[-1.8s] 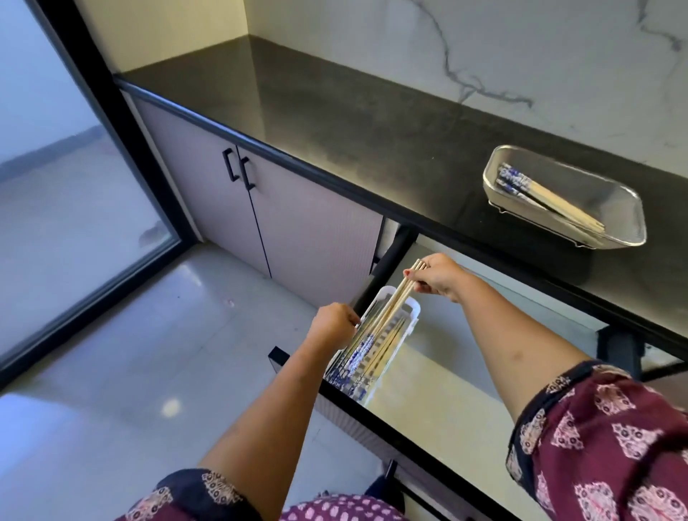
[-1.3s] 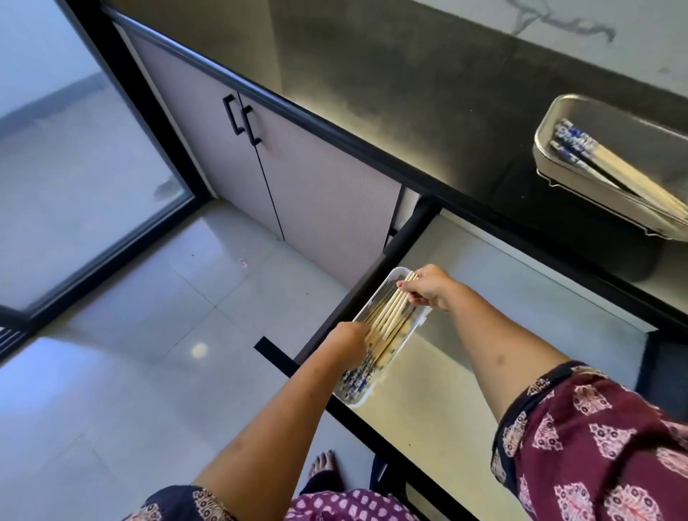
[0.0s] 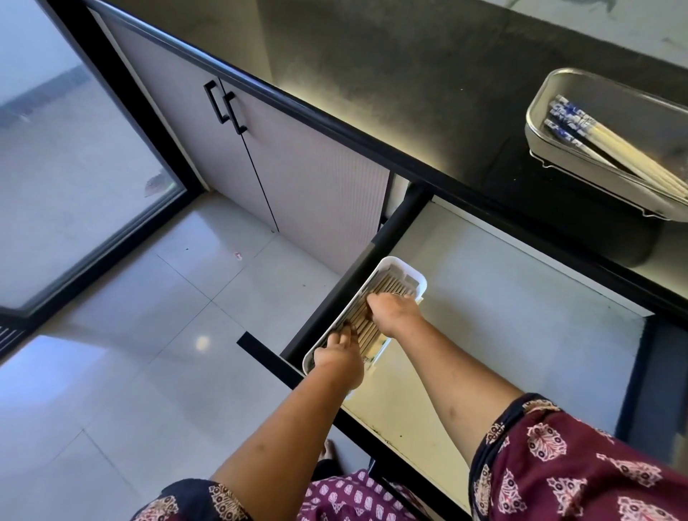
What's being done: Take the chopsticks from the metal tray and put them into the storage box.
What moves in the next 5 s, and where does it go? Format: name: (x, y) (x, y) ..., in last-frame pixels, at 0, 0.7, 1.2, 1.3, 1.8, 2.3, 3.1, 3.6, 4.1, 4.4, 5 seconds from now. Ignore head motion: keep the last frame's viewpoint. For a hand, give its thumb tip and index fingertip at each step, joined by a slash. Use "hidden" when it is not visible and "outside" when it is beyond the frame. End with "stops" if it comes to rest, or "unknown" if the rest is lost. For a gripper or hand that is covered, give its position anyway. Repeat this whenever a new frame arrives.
bunch of wooden chopsticks with blue patterned ends: (363, 327) (362, 332) (364, 330) (365, 327) (367, 312) (366, 316) hidden hidden hidden hidden hidden
bunch of wooden chopsticks with blue patterned ends: hidden hidden hidden hidden hidden hidden hidden (619, 148) (604, 151) (603, 153) (609, 154)
left hand: (344, 369)/(348, 321) (346, 370)/(339, 335) (350, 361)/(347, 320) (354, 357)/(353, 315) (355, 355)/(361, 318) (348, 367)/(365, 333) (486, 183)/(498, 135) (572, 130)/(580, 123) (551, 138)/(570, 132) stops
right hand: (381, 309)/(375, 309) (379, 305)/(380, 286) (376, 303)/(381, 285) (378, 303)/(385, 290) (375, 305)/(387, 288) (380, 310)/(395, 307) (538, 176)/(541, 157) (619, 169)/(618, 162) (607, 166)/(617, 150) (613, 162)/(615, 153) (606, 158)/(618, 135)

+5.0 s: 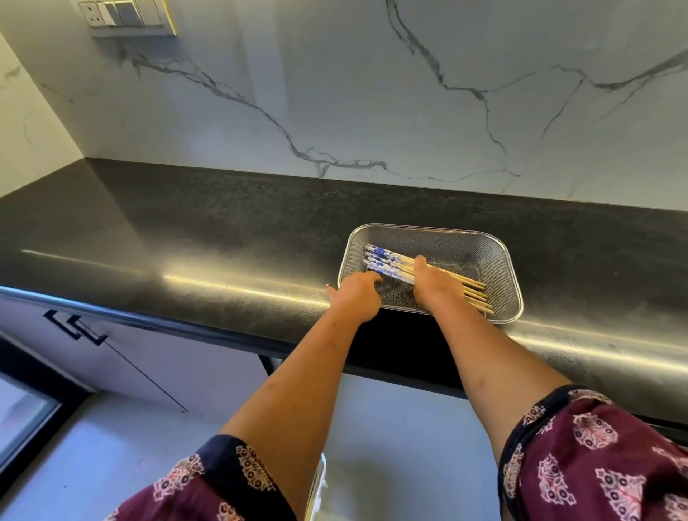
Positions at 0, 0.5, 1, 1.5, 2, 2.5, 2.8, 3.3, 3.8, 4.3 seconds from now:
bunch of wooden chopsticks with blue patterned ends: (419, 279) (412, 259) (339, 318) (260, 381) (150, 514) outside outside outside outside outside
left hand: (366, 290)/(379, 275) (382, 269)/(370, 260) (326, 278)/(335, 273) (263, 373)/(265, 361) (153, 506)/(187, 479) outside outside (250, 479)/(265, 488) (267, 508)/(274, 509) outside/(229, 497)
right hand: (419, 283)/(419, 262) (403, 256)/(408, 254) (314, 325)/(311, 327) (362, 390)/(325, 401) (249, 480)/(248, 489) outside (183, 471)/(178, 450) (252, 397)/(242, 389) (258, 459)/(256, 450) (275, 483)/(276, 474)

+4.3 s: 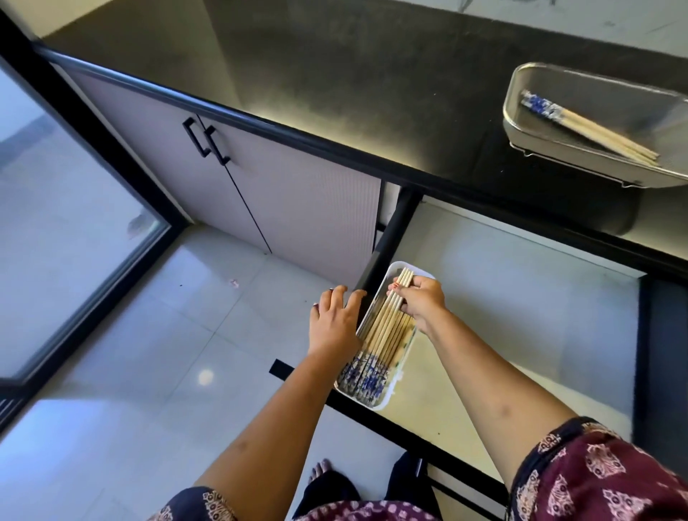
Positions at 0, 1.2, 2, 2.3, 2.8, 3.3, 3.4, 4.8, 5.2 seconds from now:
bunch of wooden chopsticks with blue patterned ends: (381, 333) (387, 350) hidden hidden hidden hidden hidden hidden hidden
bunch of wooden chopsticks with blue patterned ends: (589, 129) (589, 129) (589, 129) (589, 129) (590, 125) (579, 129) (579, 121) (357, 209) (351, 233)
left hand: (364, 338)/(361, 287) (378, 347)/(392, 320) (386, 287)/(398, 247) (449, 197)/(456, 156) (533, 110)/(528, 91) (538, 121)/(532, 108) (542, 116)/(532, 99) (349, 172)/(353, 172) (332, 201)/(340, 200)
right hand: (392, 290)/(391, 285) (406, 305)/(403, 300) (422, 285)/(420, 272) (481, 180)/(480, 171) (597, 136)/(598, 123) (601, 140)/(592, 138) (601, 135)/(591, 132) (430, 245)/(397, 263) (424, 253)/(411, 270)

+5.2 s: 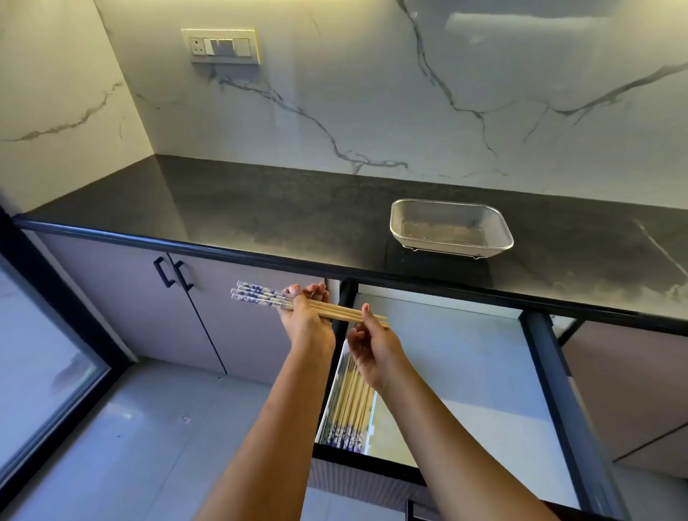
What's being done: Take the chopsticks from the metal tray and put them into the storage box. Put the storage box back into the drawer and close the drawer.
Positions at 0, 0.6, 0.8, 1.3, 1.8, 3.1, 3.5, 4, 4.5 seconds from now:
bunch of wooden chopsticks with blue patterned ends: (311, 306) (340, 336) (357, 350) (346, 344) (353, 378) (357, 393) (355, 393) hidden hidden
left hand: (296, 285)/(301, 285) (333, 334)/(345, 336) (306, 368)/(305, 377) (286, 369)/(315, 362) (308, 375)/(316, 372) (350, 427)/(353, 426) (348, 428)/(350, 414) (375, 411)/(374, 407) (386, 416)/(388, 388)
right hand: (360, 307)/(355, 320) (363, 313)/(356, 315) (375, 327)/(369, 329) (347, 327)/(343, 330) (344, 374)/(345, 375) (360, 391)/(359, 397) (366, 414)/(361, 409) (381, 423)/(385, 432) (387, 421)/(389, 424)

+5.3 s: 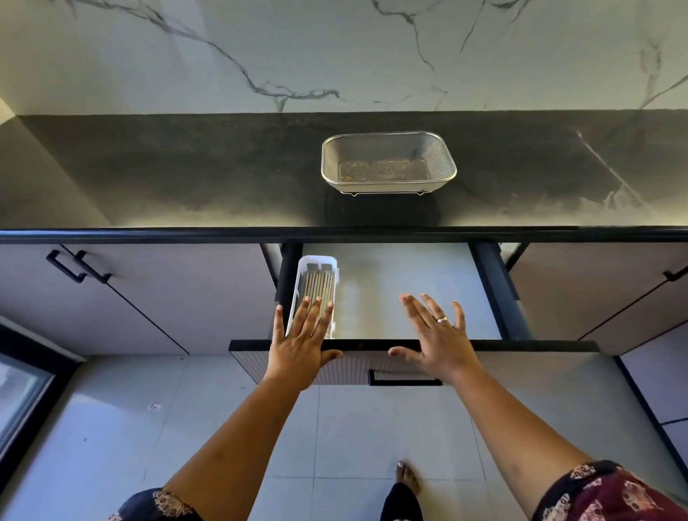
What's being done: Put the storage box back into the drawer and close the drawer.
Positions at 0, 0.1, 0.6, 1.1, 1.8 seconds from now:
kitchen drawer with ribbed front and black handle: (400, 309) (398, 302) (397, 280) (396, 268) (392, 259)
left hand: (342, 348)/(325, 301) (339, 337)/(322, 293) (323, 290)/(287, 235) (310, 254)/(311, 216) (312, 251)/(310, 214)
right hand: (392, 347)/(407, 294) (400, 339)/(419, 286) (409, 302)/(427, 239) (435, 270)/(418, 220) (435, 256)/(412, 224)

